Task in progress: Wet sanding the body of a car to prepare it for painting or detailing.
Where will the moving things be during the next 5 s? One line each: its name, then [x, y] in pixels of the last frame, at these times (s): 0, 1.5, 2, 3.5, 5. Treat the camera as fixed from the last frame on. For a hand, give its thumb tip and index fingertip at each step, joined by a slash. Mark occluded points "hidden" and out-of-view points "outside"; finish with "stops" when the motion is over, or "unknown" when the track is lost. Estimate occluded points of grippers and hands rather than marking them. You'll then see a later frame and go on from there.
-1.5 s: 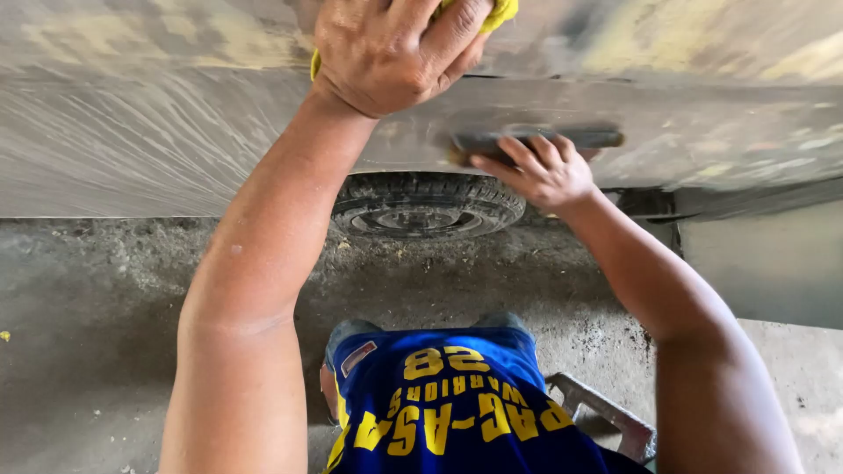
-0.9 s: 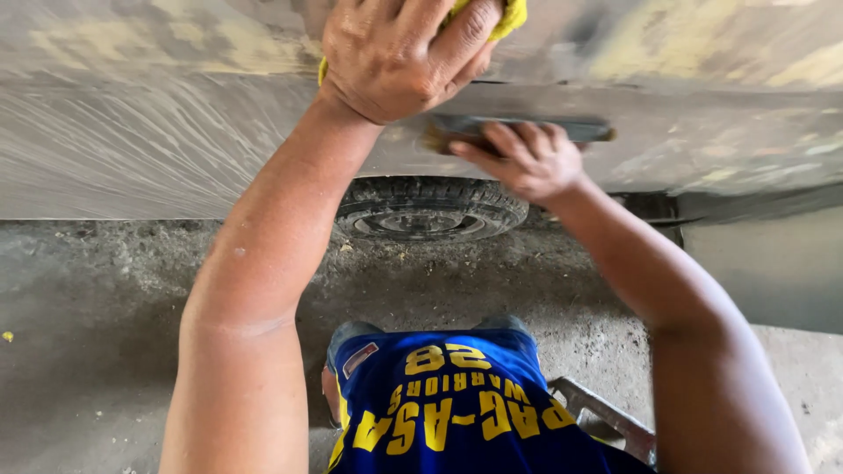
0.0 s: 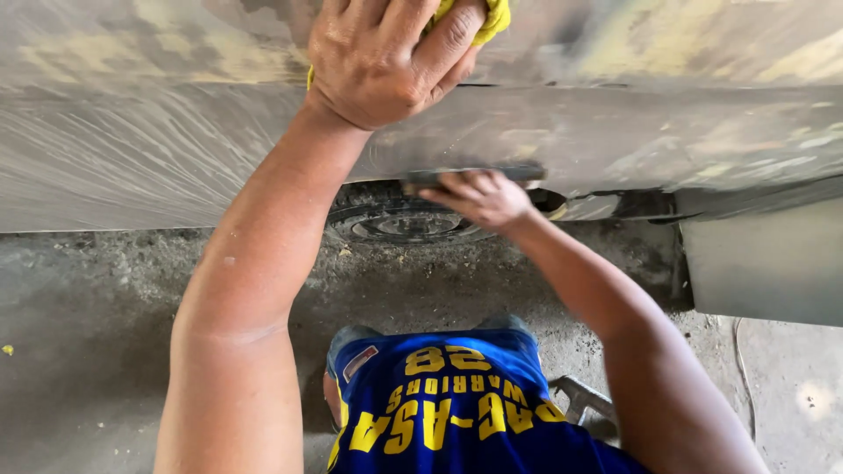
long sanding block: [474, 179] [448, 149] [538, 126] [510, 189] [565, 272]
yellow and grey rag: [450, 26] [444, 28] [440, 32] [442, 38] [455, 182]
left hand: [459, 29]/outside [452, 34]/outside [446, 35]/outside [442, 39]/[468, 3] [503, 191]/[507, 181]
right hand: [464, 198]/[428, 196] [421, 168]/[392, 160] [496, 152]/[477, 143] [498, 217]/[458, 203] [578, 253]/[589, 223]

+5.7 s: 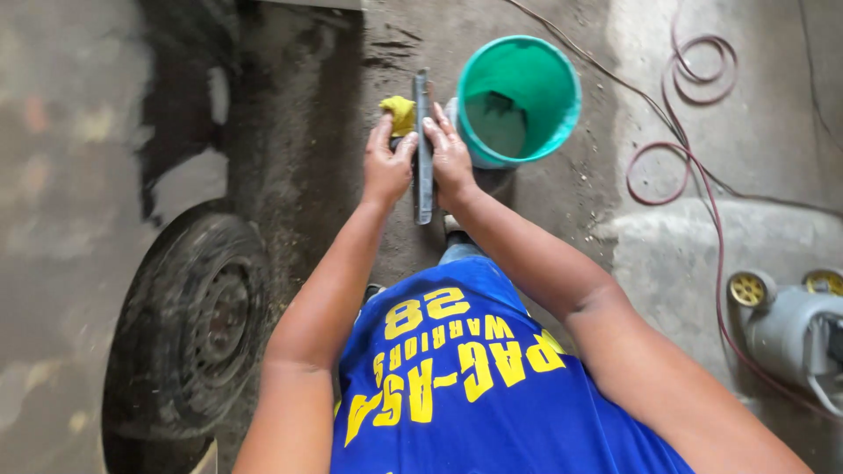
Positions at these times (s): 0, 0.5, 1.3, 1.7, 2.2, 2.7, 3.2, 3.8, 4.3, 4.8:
long sanding block: [423, 147] [534, 137] [502, 158] [485, 161] [481, 162] [499, 178] [498, 165] [480, 176] [484, 198] [505, 186]
yellow and grey rag: [398, 116] [512, 123] [492, 135] [495, 153] [502, 160] [521, 144] [511, 175] [502, 165] [501, 173] [517, 169]
left hand: [413, 135]/[393, 111] [517, 138]/[502, 119] [504, 165]/[498, 158] [487, 169]/[477, 159] [474, 162]/[476, 169] [501, 155]/[510, 175] [494, 150]/[506, 164] [487, 178]/[458, 165] [476, 172]/[481, 188] [500, 171]/[515, 189]
right hand: [429, 124]/[428, 105] [542, 116]/[538, 106] [509, 144]/[517, 144] [496, 164]/[500, 142] [498, 173]/[498, 172] [515, 142]/[518, 145] [500, 176]/[505, 174] [496, 169]/[499, 163] [500, 179]/[496, 179] [536, 141]/[537, 153]

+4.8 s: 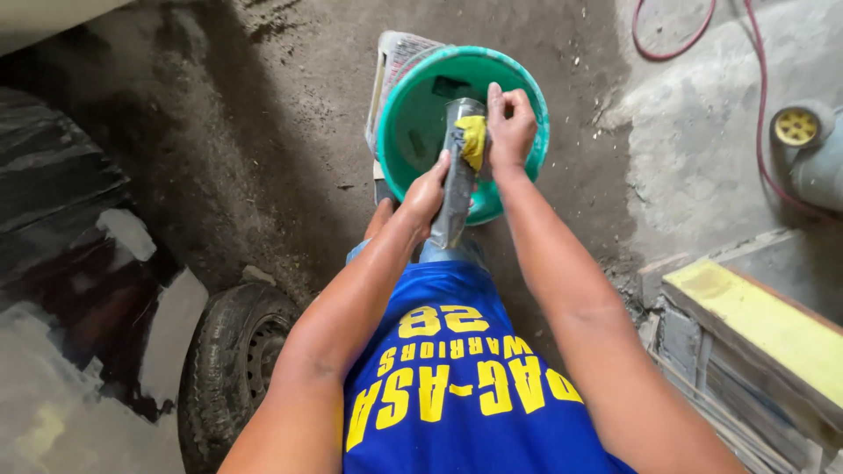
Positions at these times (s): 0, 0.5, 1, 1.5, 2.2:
long sanding block: [457, 171] [484, 135] [312, 106] [105, 383] outside
yellow and grey rag: [472, 140] [526, 101] [464, 11] outside outside
left hand: [445, 153]/[472, 171] [487, 114]/[504, 141] [301, 91]/[320, 100] [59, 402]/[83, 365] outside
right hand: [492, 93]/[497, 108] [528, 76]/[528, 75] [448, 0]/outside outside outside

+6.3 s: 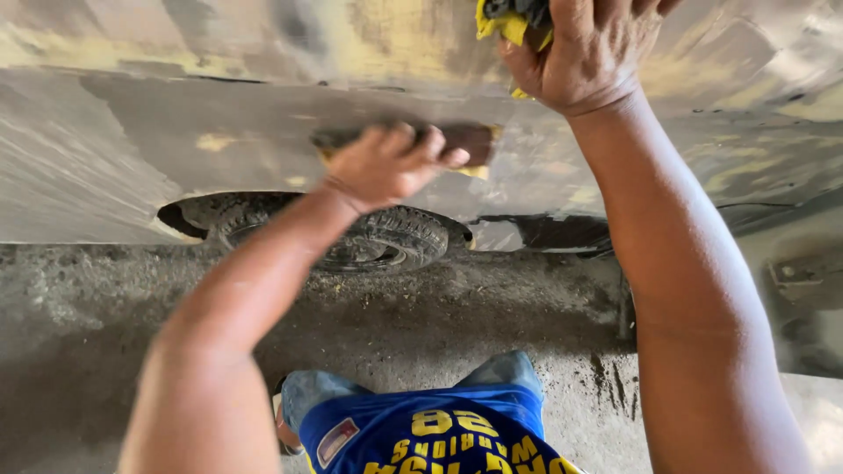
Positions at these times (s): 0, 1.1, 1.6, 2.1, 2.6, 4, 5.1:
long sanding block: [406, 146] [452, 191] [454, 188] [443, 195] [431, 195] [392, 154] [393, 155]
yellow and grey rag: [518, 26] [532, 29] [469, 89] [445, 89] [438, 76] [433, 77] [423, 78]
left hand: [434, 160]/[466, 149] [467, 195]/[498, 193] [469, 198]/[497, 187] [459, 206]/[482, 192] [450, 207]/[477, 192] [420, 172]/[451, 159] [416, 178]/[452, 160]
right hand: [520, 45]/outside [505, 71]/[537, 32] [443, 95]/[448, 83] [433, 103]/[418, 86] [436, 94]/[415, 75] [452, 85]/[426, 73] [443, 86]/[420, 72]

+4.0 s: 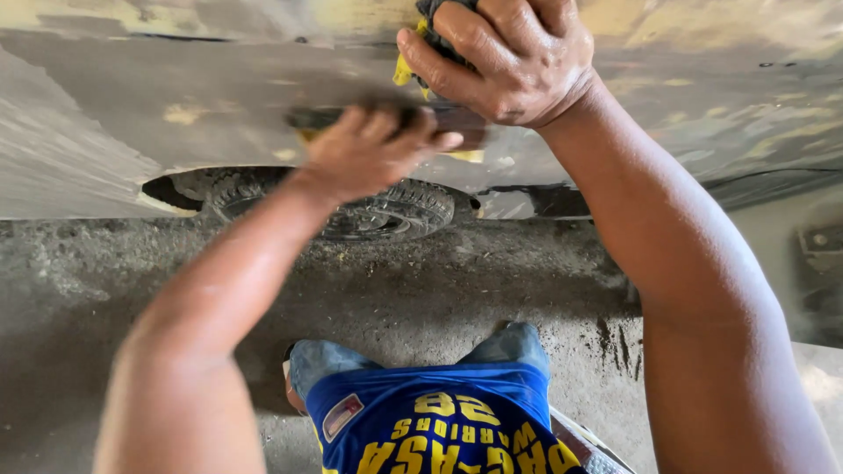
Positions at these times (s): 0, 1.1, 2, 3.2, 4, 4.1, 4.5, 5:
long sanding block: [389, 133] [390, 133] [356, 133] [413, 127] [342, 162] [340, 133] [342, 171] [349, 167]
left hand: [420, 153]/[453, 137] [416, 158]/[455, 138] [388, 154]/[422, 144] [445, 147]/[484, 127] [367, 171]/[407, 170] [370, 153]/[400, 145] [357, 183]/[395, 178] [362, 182]/[402, 176]

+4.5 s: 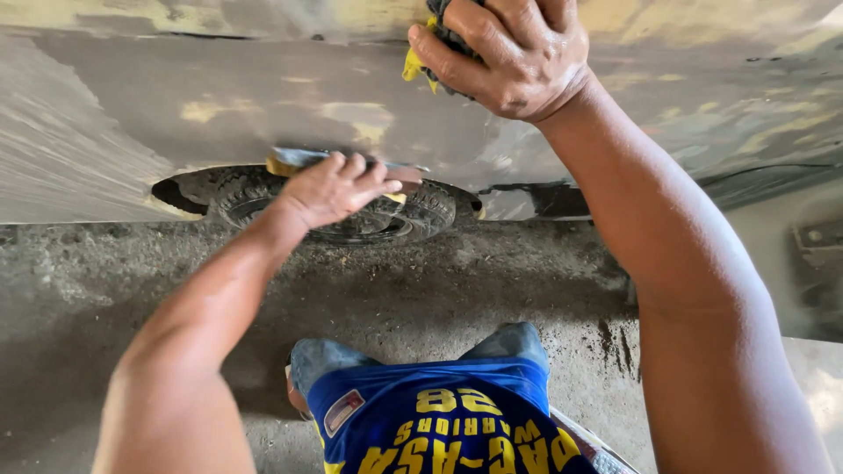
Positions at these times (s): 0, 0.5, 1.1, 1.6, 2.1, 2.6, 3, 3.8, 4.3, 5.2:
long sanding block: [346, 171] [354, 168] [331, 157] [337, 153] [339, 133] [392, 99] [451, 103] [403, 101] [487, 103] [303, 99]
yellow and grey rag: [436, 46] [439, 47] [439, 45] [447, 51] [531, 16] [607, 18] [558, 143] [539, 154] [560, 162] [540, 152]
left hand: [361, 183]/[399, 178] [367, 182]/[405, 176] [360, 166]/[399, 172] [352, 151]/[402, 161] [357, 149]/[398, 143] [397, 137]/[460, 111] [470, 123]/[509, 105] [423, 114]/[462, 106] [503, 120]/[547, 107] [332, 121]/[356, 120]
right hand: [457, 54]/[431, 41] [465, 54]/[435, 39] [466, 44]/[431, 30] [472, 59]/[435, 43] [542, 30]/outside [608, 32]/outside [562, 124]/[580, 105] [565, 137]/[560, 138] [587, 146]/[575, 144] [572, 138]/[565, 136]

